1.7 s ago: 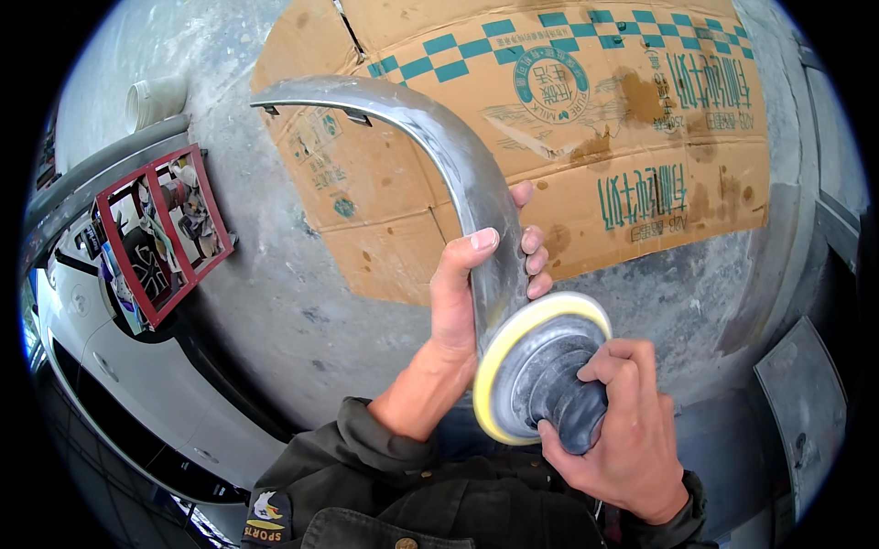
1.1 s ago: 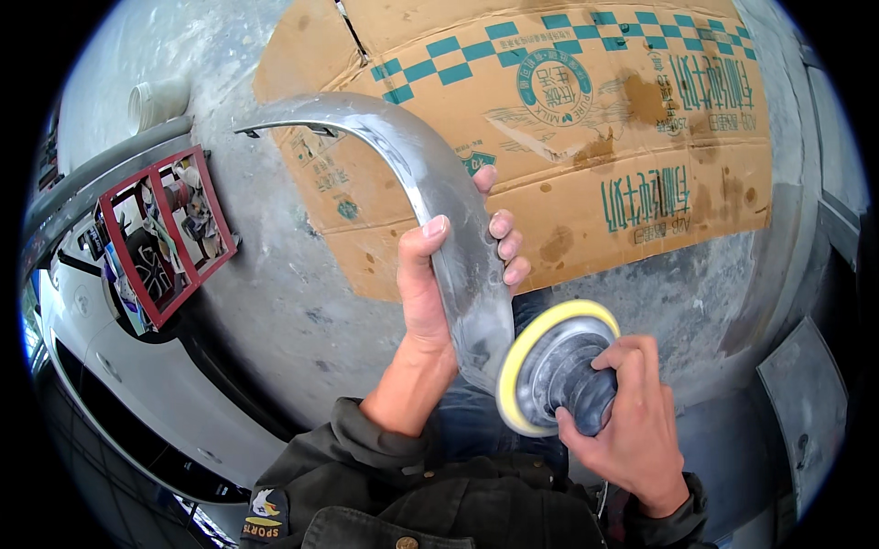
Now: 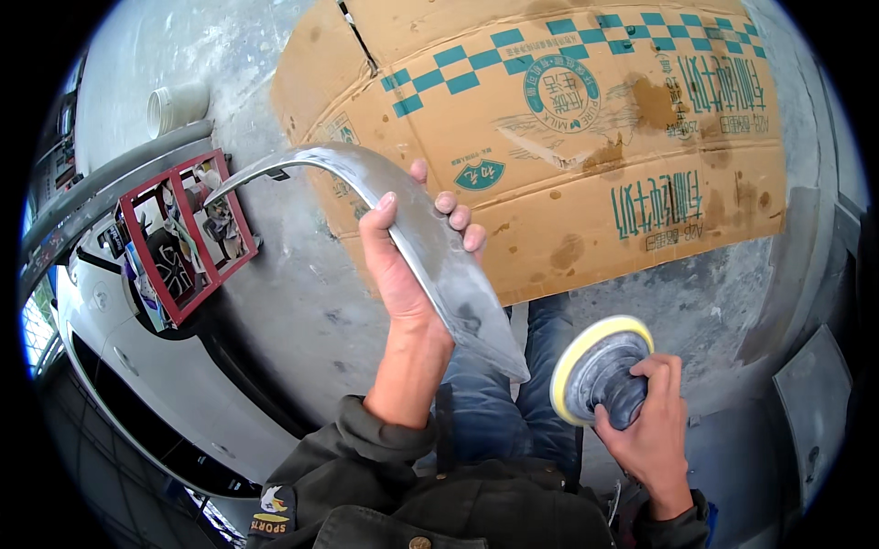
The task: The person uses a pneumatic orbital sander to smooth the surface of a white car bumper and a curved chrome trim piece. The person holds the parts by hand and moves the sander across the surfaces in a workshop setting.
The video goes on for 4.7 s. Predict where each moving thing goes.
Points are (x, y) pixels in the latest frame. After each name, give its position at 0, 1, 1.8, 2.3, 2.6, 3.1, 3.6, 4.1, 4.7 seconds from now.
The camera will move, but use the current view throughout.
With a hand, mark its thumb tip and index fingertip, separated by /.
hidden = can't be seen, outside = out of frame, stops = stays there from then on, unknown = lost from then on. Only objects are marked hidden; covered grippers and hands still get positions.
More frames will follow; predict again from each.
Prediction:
curved chrome trim piece: (394, 196) (430, 169) (429, 171) (407, 172) (455, 125) (480, 105) (475, 108) (465, 82) (465, 82)
orbital sander with yellow pad: (607, 375) (579, 372) (572, 372) (602, 382) (637, 380) (650, 381) (671, 394) (690, 444) (622, 533)
red air hose: hidden hidden hidden hidden (599, 421) (607, 417) (627, 429) (628, 484) hidden
left hand: (382, 196)/(423, 172) (475, 224)/(487, 188) (447, 221)/(490, 188) (428, 200)/(462, 157) (502, 201)/(505, 177) (509, 190)/(490, 174) (481, 214)/(442, 180) (455, 248)/(523, 212) (701, 454)/(718, 434)
right hand: (601, 410)/(634, 371) (578, 414)/(613, 366) (573, 413)/(611, 363) (595, 416)/(631, 379) (620, 404)/(669, 376) (631, 405)/(680, 377) (656, 417)/(698, 393) (671, 462)/(710, 454) (601, 536)/(618, 545)

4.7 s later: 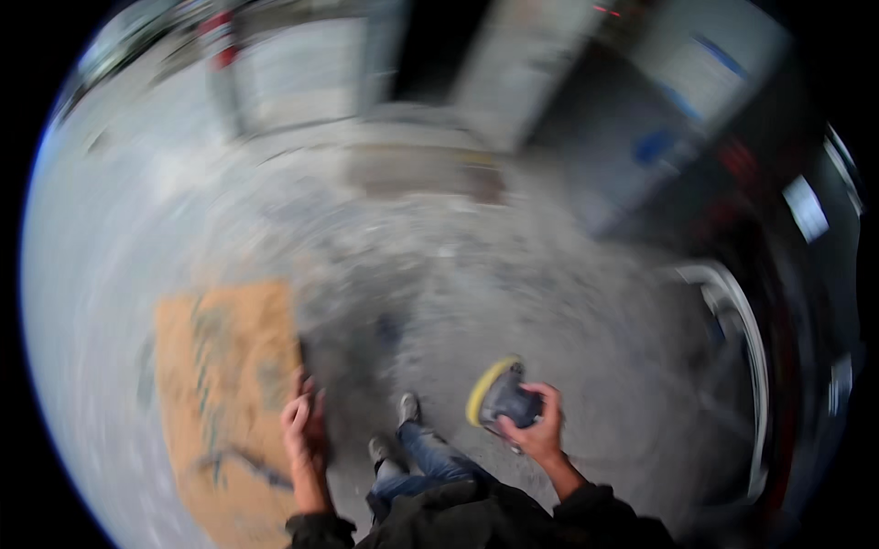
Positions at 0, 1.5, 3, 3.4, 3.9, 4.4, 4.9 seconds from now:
orbital sander with yellow pad: (503, 398) (700, 495) outside outside outside (750, 528) (760, 514)
red air hose: hidden (689, 449) (723, 530) (734, 526) (734, 528) (737, 521) (741, 517)
left hand: (304, 408)/(305, 392) (688, 491)/(691, 485) outside outside (734, 548)/(733, 547) (745, 533)/(746, 529) (754, 520)/(755, 515)
right hand: (504, 422)/(530, 391) (701, 498)/(694, 505) outside outside outside/(741, 548) (748, 534)/(753, 527) (759, 519)/(762, 511)

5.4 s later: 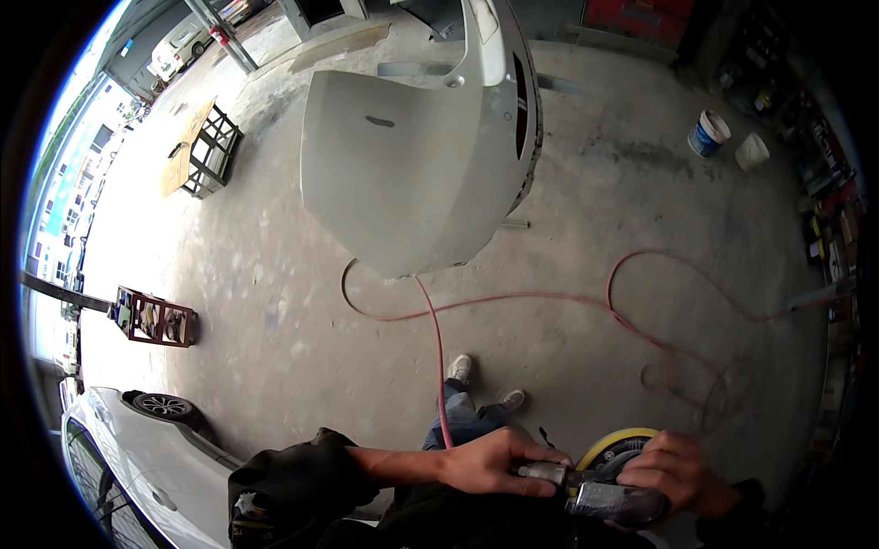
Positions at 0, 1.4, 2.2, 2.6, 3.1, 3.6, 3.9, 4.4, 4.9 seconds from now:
orbital sander with yellow pad: (618, 483) hidden (272, 297) (188, 281) (141, 308) (121, 332) stops
red air hose: (439, 357) (285, 411) (214, 406) (190, 377) (147, 370) (139, 351) (139, 346) stops
left hand: (547, 494)/(574, 467) (225, 430)/(226, 431) (162, 480)/(169, 483) (170, 463)/(177, 461) (145, 417)/(149, 414) (135, 382)/(137, 378) (133, 380)/(134, 375) (131, 377)/(132, 373) (132, 370)/(132, 367)
right hand: (608, 507)/(624, 479) (495, 400)/(509, 396) (285, 292)/(297, 279) (201, 276)/(208, 261) (153, 305)/(158, 296) (130, 334)/(135, 323) (130, 334)/(130, 324) (133, 330)/(130, 323) (132, 330)/(137, 321)

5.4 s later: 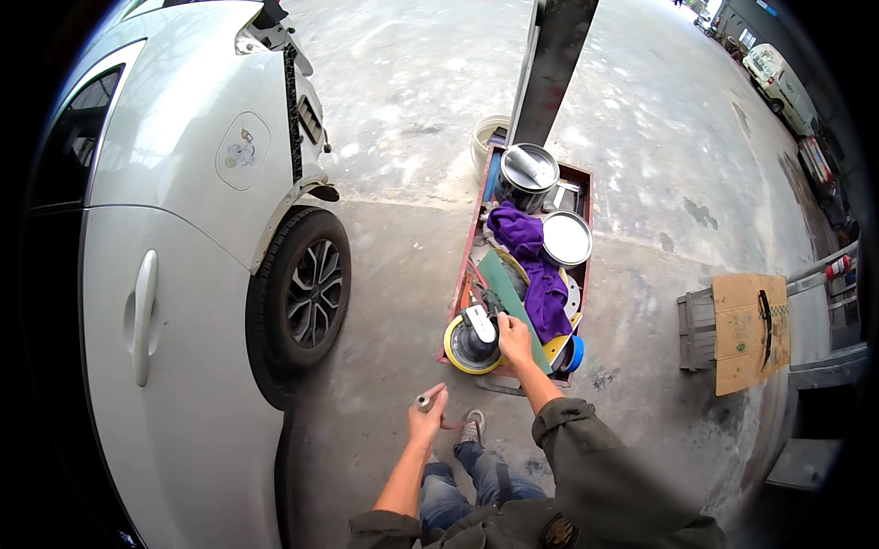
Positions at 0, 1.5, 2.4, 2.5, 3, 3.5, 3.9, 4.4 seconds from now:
curved chrome trim piece: (768, 323) (768, 323) (768, 323) (768, 323) (768, 323) (768, 323) (768, 323) (767, 342)
red air hose: (450, 424) (618, 493) (741, 420) (751, 412) (779, 434) (768, 474) (760, 458) (753, 462)
black air blow gun with red nozzle: (492, 302) (728, 510) (789, 460) (795, 456) (796, 475) (800, 458) (790, 477) (778, 480)
left hand: (446, 392)/(444, 387) (667, 517)/(673, 504) (756, 461)/(756, 456) (763, 454)/(762, 453) (784, 468)/(775, 472) (776, 464)/(772, 462) (759, 382)/(758, 369) (749, 366)/(750, 357)
right hand: (502, 313)/(507, 319) (683, 506)/(682, 503) (762, 495)/(761, 499) (767, 495)/(764, 498) (763, 519)/(769, 500) (787, 465)/(784, 473) (775, 485)/(770, 485) (762, 485)/(758, 486)

